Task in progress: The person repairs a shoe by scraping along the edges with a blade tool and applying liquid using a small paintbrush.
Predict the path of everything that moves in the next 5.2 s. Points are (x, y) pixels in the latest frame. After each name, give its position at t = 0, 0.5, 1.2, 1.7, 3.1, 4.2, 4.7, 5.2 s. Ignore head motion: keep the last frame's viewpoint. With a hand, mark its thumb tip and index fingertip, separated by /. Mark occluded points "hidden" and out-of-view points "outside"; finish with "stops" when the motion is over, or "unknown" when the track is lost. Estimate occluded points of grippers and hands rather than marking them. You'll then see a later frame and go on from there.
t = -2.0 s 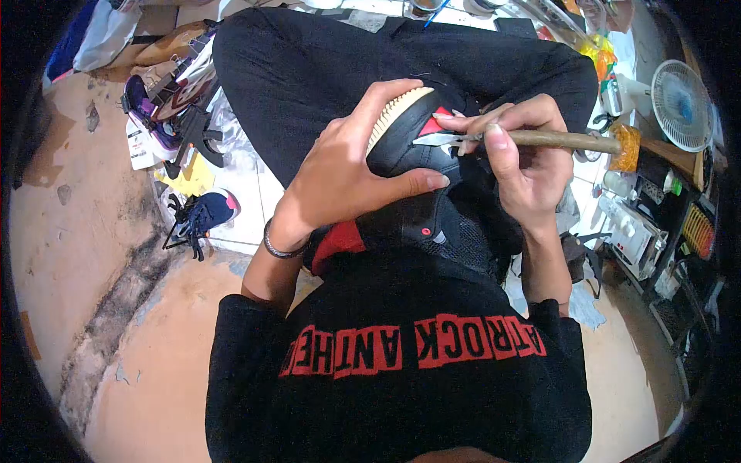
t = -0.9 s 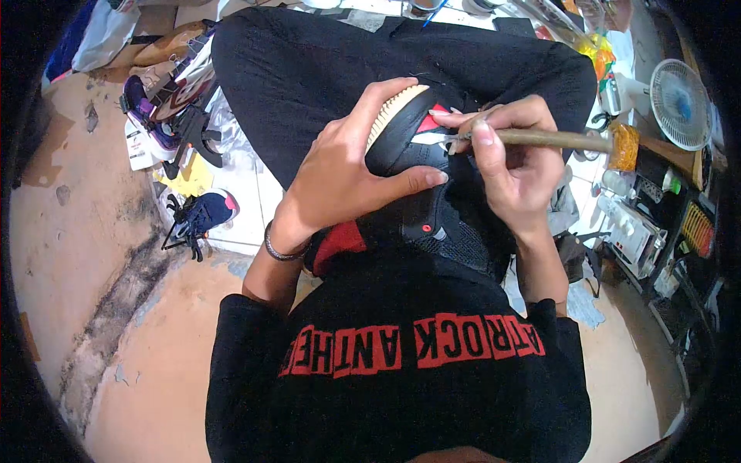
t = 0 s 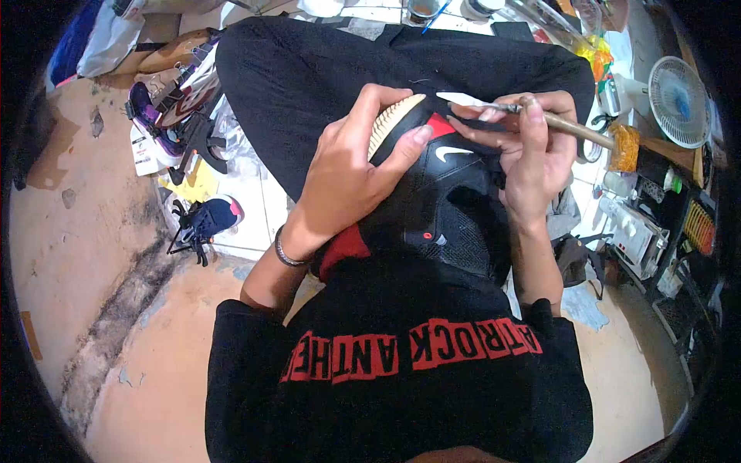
black and red sneaker: (405, 191) (407, 151) (409, 82) (401, 102) (418, 184) (416, 185) stops
wooden-handled palette knife: (527, 113) outside (434, 0) outside (516, 110) (496, 122) (497, 126) (494, 129)
left hand: (424, 133)/(407, 99) (377, 88)/(392, 60) (388, 31)/(376, 59) (386, 41)/(388, 57) (413, 136)/(411, 92) (437, 158)/(422, 103) (435, 161)/(418, 104) (433, 163)/(420, 104)
right hand: (528, 104)/(525, 102) outside (425, 4)/outside outside (503, 107)/(497, 94) (469, 120)/(464, 118) (472, 119)/(468, 120) (458, 126)/(459, 123)

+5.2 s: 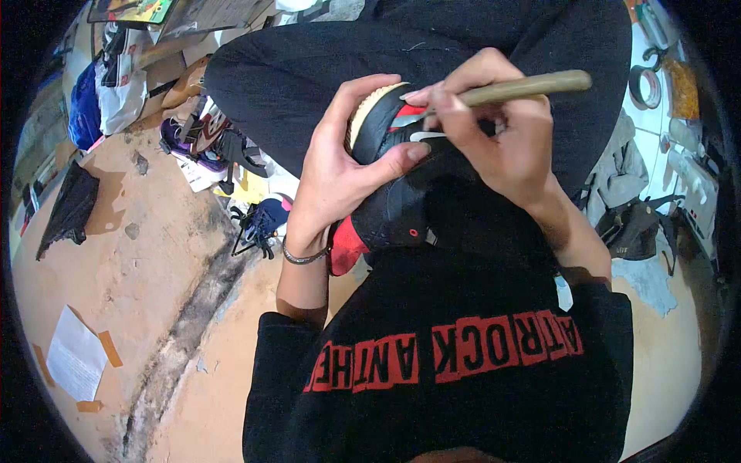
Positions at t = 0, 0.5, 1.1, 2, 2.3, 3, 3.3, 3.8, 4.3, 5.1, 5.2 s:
black and red sneaker: (403, 185) (399, 186) (399, 181) (398, 179) (399, 177) (396, 180) (394, 181) (381, 198) (305, 231) (341, 172) (375, 175)
wooden-handled palette knife: (486, 95) (485, 97) (487, 124) (476, 137) (488, 130) (483, 168) (478, 144) (557, 83) (422, 133) (549, 83) (575, 95)
left hand: (422, 154)/(396, 83) (426, 157)/(396, 81) (424, 187)/(399, 83) (427, 190)/(402, 82) (427, 190)/(402, 81) (431, 189)/(399, 84) (435, 190)/(396, 84) (368, 141)/(360, 109) (246, 214)/(258, 166) (170, 173)/(205, 181) (211, 162)/(256, 170)
right hand: (434, 105)/(437, 99) (443, 98)/(445, 98) (425, 129)/(433, 113) (418, 139)/(424, 125) (429, 131)/(440, 121) (431, 158)/(441, 152) (423, 143)/(435, 130) (558, 71)/(550, 66) (399, 137)/(390, 135) (517, 82)/(505, 59) (536, 90)/(529, 63)

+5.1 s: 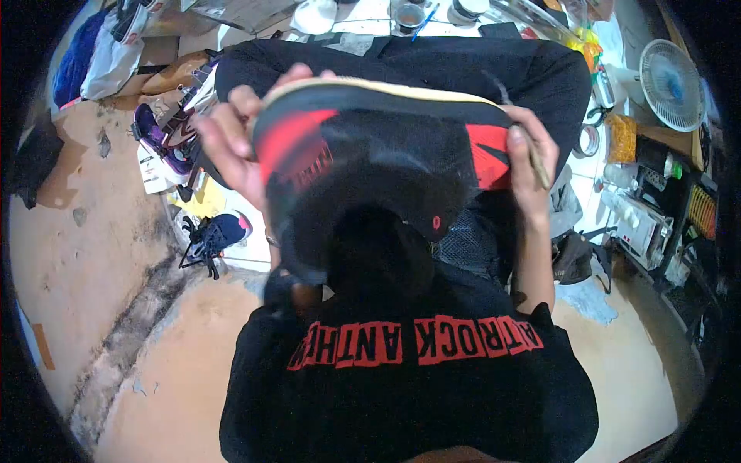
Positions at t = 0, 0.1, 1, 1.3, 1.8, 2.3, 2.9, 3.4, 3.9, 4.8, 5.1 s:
black and red sneaker: (376, 168) (394, 177) (412, 173) (411, 175) (412, 176) (416, 176) (424, 156) (455, 92) outside (582, 2) (582, 2)
wooden-handled palette knife: (521, 130) (537, 138) (510, 111) (478, 102) (458, 108) (488, 100) (512, 84) (604, 133) (596, 129) (616, 109) (628, 95)
left hand: (190, 132)/(239, 147) (235, 136)/(278, 157) (388, 172)/(397, 113) (390, 172)/(395, 116) (392, 171)/(388, 122) (374, 192)/(376, 111) (397, 180)/(397, 104) (421, 99)/(384, 29) (589, 23)/outside outside (436, 236)/(451, 196)
right hand: (501, 126)/(493, 111) (512, 133)/(508, 116) (477, 118)/(478, 100) (443, 134)/(449, 98) (431, 158)/(431, 102) (454, 148)/(458, 96) (479, 110)/(483, 77) (614, 126)/(600, 101) (617, 134)/(598, 105) (609, 92)/(587, 71) (632, 66)/(588, 12)

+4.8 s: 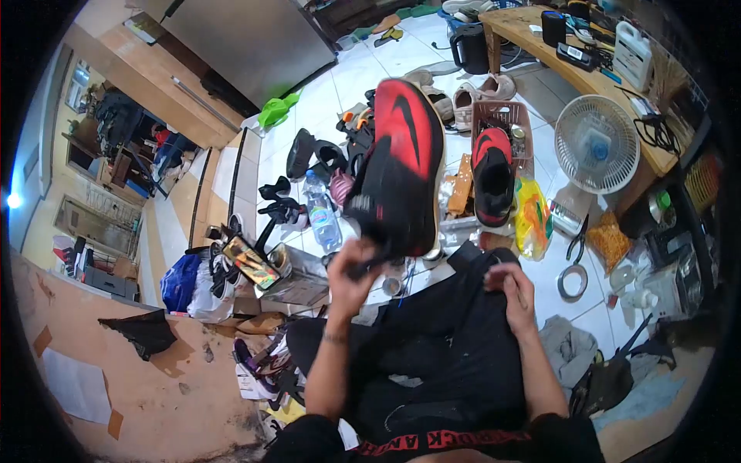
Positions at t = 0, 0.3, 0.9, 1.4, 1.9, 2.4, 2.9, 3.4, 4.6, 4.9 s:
black and red sneaker: (399, 174) (373, 323) (364, 404) (394, 396) (370, 395) (353, 375) (365, 375) (363, 380) (389, 367) (389, 367)
wooden-handled palette knife: (469, 317) (439, 324) (425, 415) (448, 400) (423, 386) (403, 318) (393, 334) (400, 363) (416, 274) (418, 274)
left hand: (387, 263)/(372, 255) (377, 426)/(370, 409) outside/(143, 459) outside/(147, 445) (224, 398)/(227, 356) (326, 329)/(341, 320) (370, 339)/(373, 323) (363, 345)/(362, 343) (340, 307)/(347, 324) (329, 299)/(338, 308)
right hand: (505, 278)/(490, 270) (412, 319)/(402, 289) (392, 407)/(384, 374) (417, 396)/(408, 367) (390, 386)/(383, 365) (422, 288)/(393, 320) (448, 298)/(402, 334) (381, 372)/(386, 373) (422, 278)/(419, 268) (421, 281)/(415, 278)

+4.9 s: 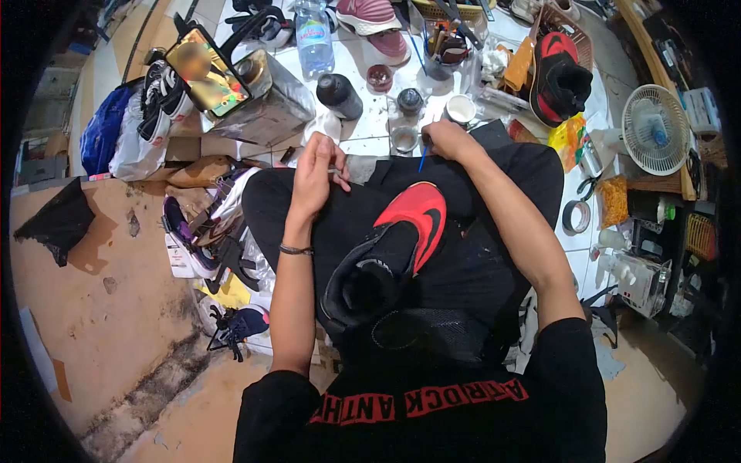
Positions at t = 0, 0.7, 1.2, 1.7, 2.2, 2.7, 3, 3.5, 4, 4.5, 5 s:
black and red sneaker: (388, 257) (388, 257) (388, 257) (388, 257) (388, 257) (388, 257) (388, 257) (388, 257) (388, 254) (348, 309) (344, 283)
small blue paintbrush: (426, 148) (464, 99) (455, 111) (414, 116) (411, 119) (416, 106) (428, 100) (455, 112) (570, 330) (540, 286) (397, 241)
left hand: (327, 139)/(336, 155) (346, 147)/(344, 171) (358, 163)/(348, 173) (357, 160)/(344, 170) (354, 159)/(345, 169) (356, 157)/(348, 166) (353, 154)/(350, 166) (381, 166)/(378, 186) (423, 194)/(419, 177) (343, 254)/(335, 218) (328, 231)/(333, 194)
right hand: (433, 145)/(425, 139) (455, 91)/(433, 95) (440, 111)/(436, 111) (409, 125)/(415, 120) (405, 131)/(412, 126) (412, 119)/(417, 115) (418, 110)/(423, 110) (458, 103)/(456, 111) (614, 267)/(586, 260) (601, 258)/(570, 244) (450, 218)/(432, 208)

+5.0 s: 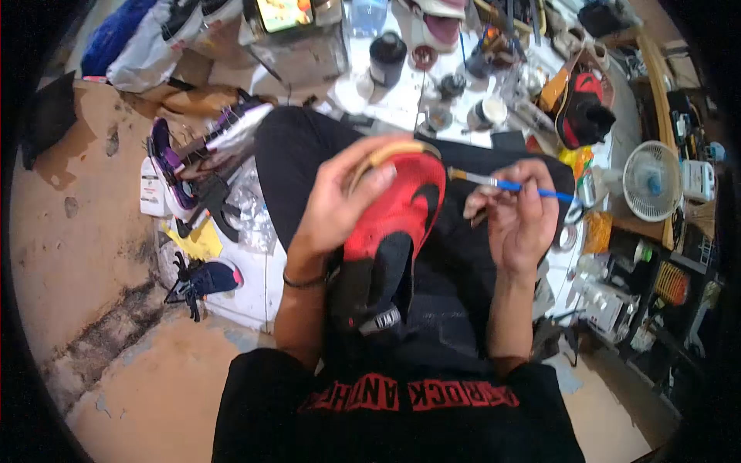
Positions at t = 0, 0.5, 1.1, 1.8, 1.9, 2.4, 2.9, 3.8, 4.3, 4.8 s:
black and red sneaker: (386, 237) (394, 243) (395, 234) (394, 222) (395, 222) (398, 224) stops
small blue paintbrush: (512, 186) (518, 193) (497, 173) (489, 143) (487, 143) (488, 167) (487, 180) (489, 163) (491, 169) (504, 168)
left hand: (394, 171)/(402, 136) (409, 175)/(414, 144) (412, 176)/(417, 143) (416, 170)/(419, 140) (416, 169)/(419, 139) (413, 171)/(418, 139) (415, 174)/(422, 141) (418, 173)/(428, 141) (424, 174)/(429, 142) (426, 176)/(430, 143)
right hand: (533, 185)/(511, 174) (506, 192)/(506, 183) (466, 169)/(458, 157) (456, 139)/(451, 137) (453, 140)/(450, 139) (439, 156)/(443, 144) (439, 167)/(447, 157) (436, 158)/(440, 150) (441, 161)/(444, 153) (456, 157)/(457, 153)

